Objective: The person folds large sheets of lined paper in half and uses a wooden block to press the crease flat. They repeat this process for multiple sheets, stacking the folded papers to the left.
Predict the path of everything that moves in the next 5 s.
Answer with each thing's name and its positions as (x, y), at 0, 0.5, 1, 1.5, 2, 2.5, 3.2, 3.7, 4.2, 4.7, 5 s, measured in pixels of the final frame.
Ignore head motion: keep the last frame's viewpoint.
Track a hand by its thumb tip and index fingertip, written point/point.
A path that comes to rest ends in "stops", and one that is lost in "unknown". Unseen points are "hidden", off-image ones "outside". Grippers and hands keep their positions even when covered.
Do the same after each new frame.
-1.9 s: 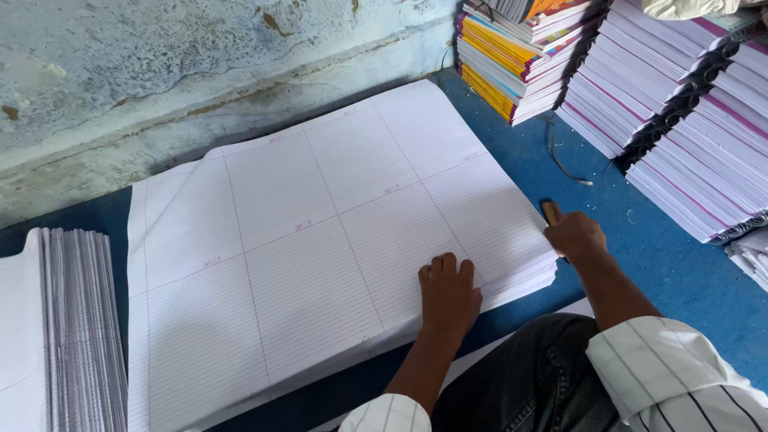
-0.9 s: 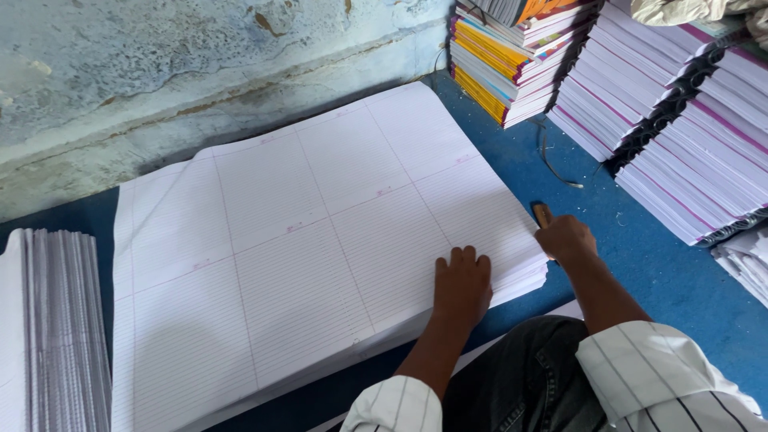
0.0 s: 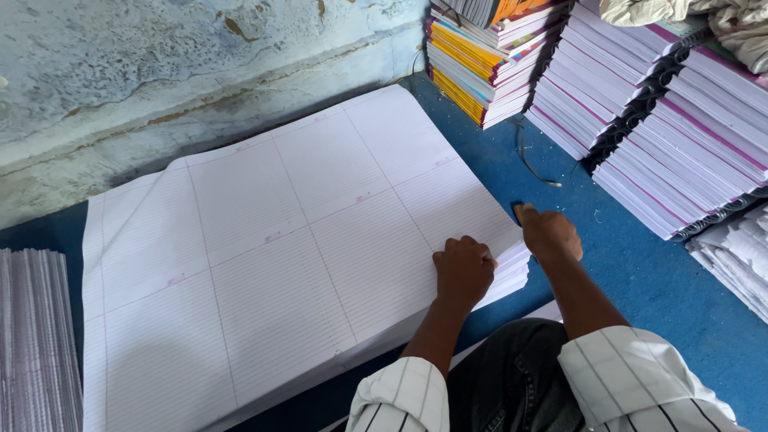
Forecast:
left hand: (493, 262)/(486, 262) (492, 259)/(487, 260) (500, 266)/(488, 262) (490, 246)/(470, 226) (458, 216)/(447, 215) (425, 201)/(426, 203) (394, 189)/(407, 193) (382, 175)/(396, 184) (379, 168)/(395, 178) (412, 161)/(405, 173) (433, 169)/(403, 175)
right hand: (530, 206)/(531, 235) (548, 193)/(536, 226) (515, 226)/(527, 232) (521, 233)/(525, 247) (518, 240)/(533, 252) (511, 252)/(519, 255) (513, 271)/(508, 262) (510, 273)/(506, 267) (512, 272)/(508, 270) stops

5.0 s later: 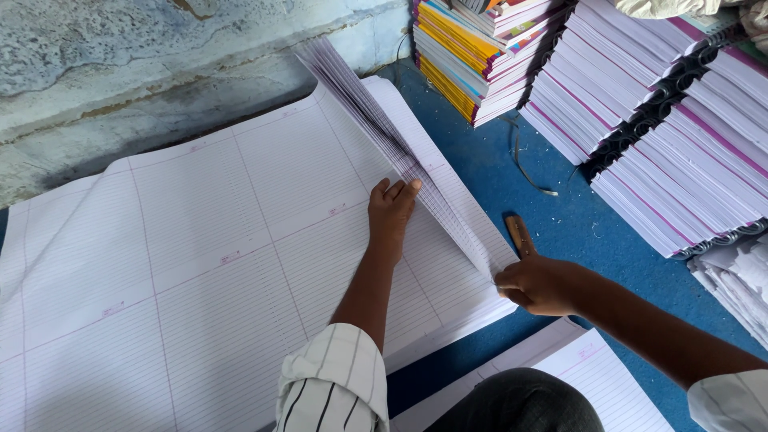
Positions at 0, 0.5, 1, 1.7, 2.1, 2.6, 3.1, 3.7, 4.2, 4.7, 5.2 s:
left hand: (422, 182)/(388, 183) (420, 182)/(389, 182) (422, 195)/(374, 168) (427, 187)/(409, 181) (425, 189)/(409, 180) (422, 192)/(412, 178) (421, 205)/(421, 186) (422, 191)/(421, 187) (419, 195)/(423, 203) (418, 194)/(421, 200) (416, 190)/(413, 187)
right hand: (508, 298)/(508, 297) (507, 297)/(508, 297) (505, 298)/(509, 298) (505, 298)/(507, 298) (505, 299)/(508, 299) (506, 300)/(508, 299) (505, 300)/(507, 299) (503, 299)/(505, 298) (505, 298)/(506, 297) (489, 293)/(516, 279) (463, 203)/(469, 207)

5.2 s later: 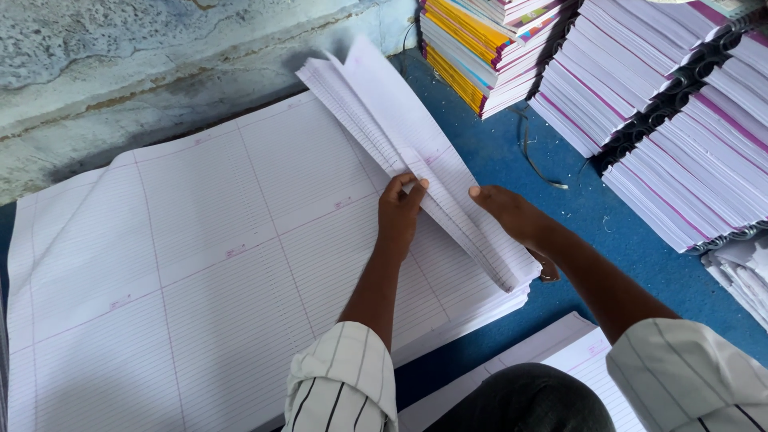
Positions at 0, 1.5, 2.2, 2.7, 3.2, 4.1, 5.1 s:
bunch of large lined paper sheets: (280, 235) (285, 234) (289, 233) (295, 231) (289, 231) (294, 230) (329, 220)
left hand: (427, 182)/(424, 180) (376, 167)/(387, 163) (189, 217)/(196, 216) (71, 300)/(75, 298) (42, 354)/(38, 371) (61, 343)/(35, 353) (96, 325)/(65, 328)
right hand: (475, 195)/(480, 199) (487, 190)/(492, 187) (484, 186)/(487, 189) (510, 198)/(491, 178) (501, 189)/(487, 176) (493, 167)/(508, 178) (530, 150)/(537, 169)

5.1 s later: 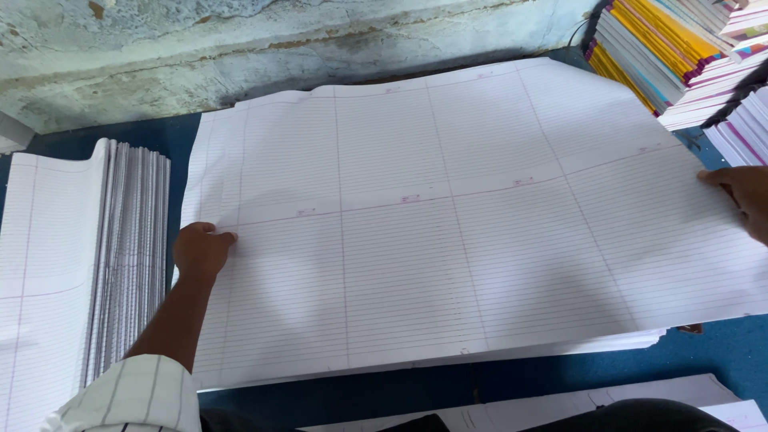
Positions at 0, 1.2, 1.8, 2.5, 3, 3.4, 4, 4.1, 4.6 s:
bunch of large lined paper sheets: (451, 198) (467, 195) (423, 206) (393, 213) (379, 212) (372, 214) (367, 213) (363, 214) (353, 218)
left hand: (234, 235)/(212, 230) (246, 236)/(234, 235) (248, 236)/(233, 227) (249, 234)/(249, 235) (262, 237)/(246, 241) (308, 224)/(302, 233) (306, 236)/(302, 242) (299, 238)/(292, 243) (268, 245)/(260, 248)
right hand: (703, 177)/(702, 202) (678, 122)/(670, 108) (522, 144)/(535, 156) (409, 215)/(421, 220) (358, 233)/(371, 246) (333, 250)/(344, 261) (322, 255)/(346, 249) (338, 245)/(355, 229) (405, 207)/(434, 171)

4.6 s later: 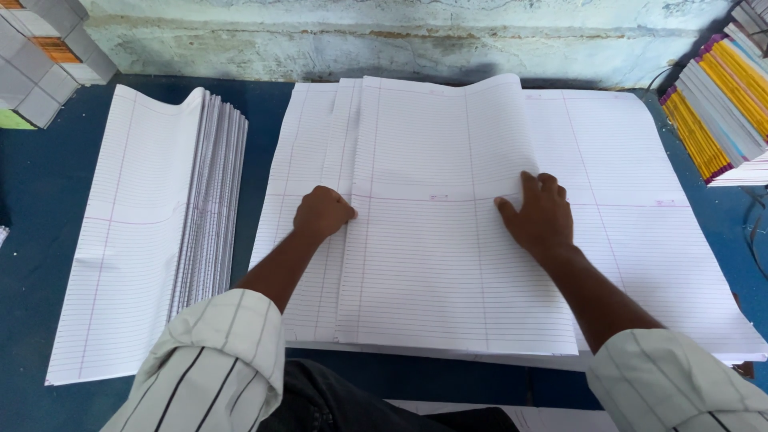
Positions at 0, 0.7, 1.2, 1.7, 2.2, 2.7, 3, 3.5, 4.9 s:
bunch of large lined paper sheets: (444, 204) (430, 204) (429, 203) (428, 203) stops
left hand: (356, 215)/(345, 216) (326, 209)/(315, 214) (324, 212)/(311, 212) (325, 210)/(317, 211) (322, 210)/(317, 212) (321, 211)/(315, 213) (316, 211)/(313, 212) (344, 203)/(334, 197) (453, 239)/(439, 191)
right hand: (498, 203)/(530, 175) (493, 208)/(520, 178) (513, 194)/(521, 174) (513, 198)/(527, 176) (508, 204)/(524, 177) (504, 208)/(520, 179) (503, 210)/(521, 181) (501, 211)/(500, 190) (516, 187)/(517, 179)

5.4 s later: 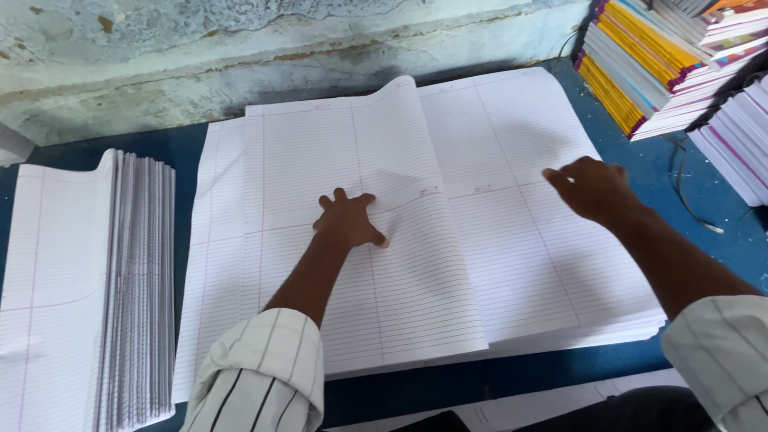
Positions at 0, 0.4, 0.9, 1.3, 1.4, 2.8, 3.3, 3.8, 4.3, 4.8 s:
brown wooden block: (665, 319) (665, 319) (665, 319) (687, 281) (686, 281) (478, 180) (437, 226) (454, 232) (452, 214) (442, 191)
right hand: (547, 175)/(556, 182) (631, 195)/(639, 198) (665, 263)/(687, 263) (657, 285)/(681, 291) (657, 286)/(678, 288) (490, 186)/(472, 162) (450, 232)/(429, 213) (467, 242)/(449, 220) (467, 225)/(449, 204) (460, 201)/(446, 181)

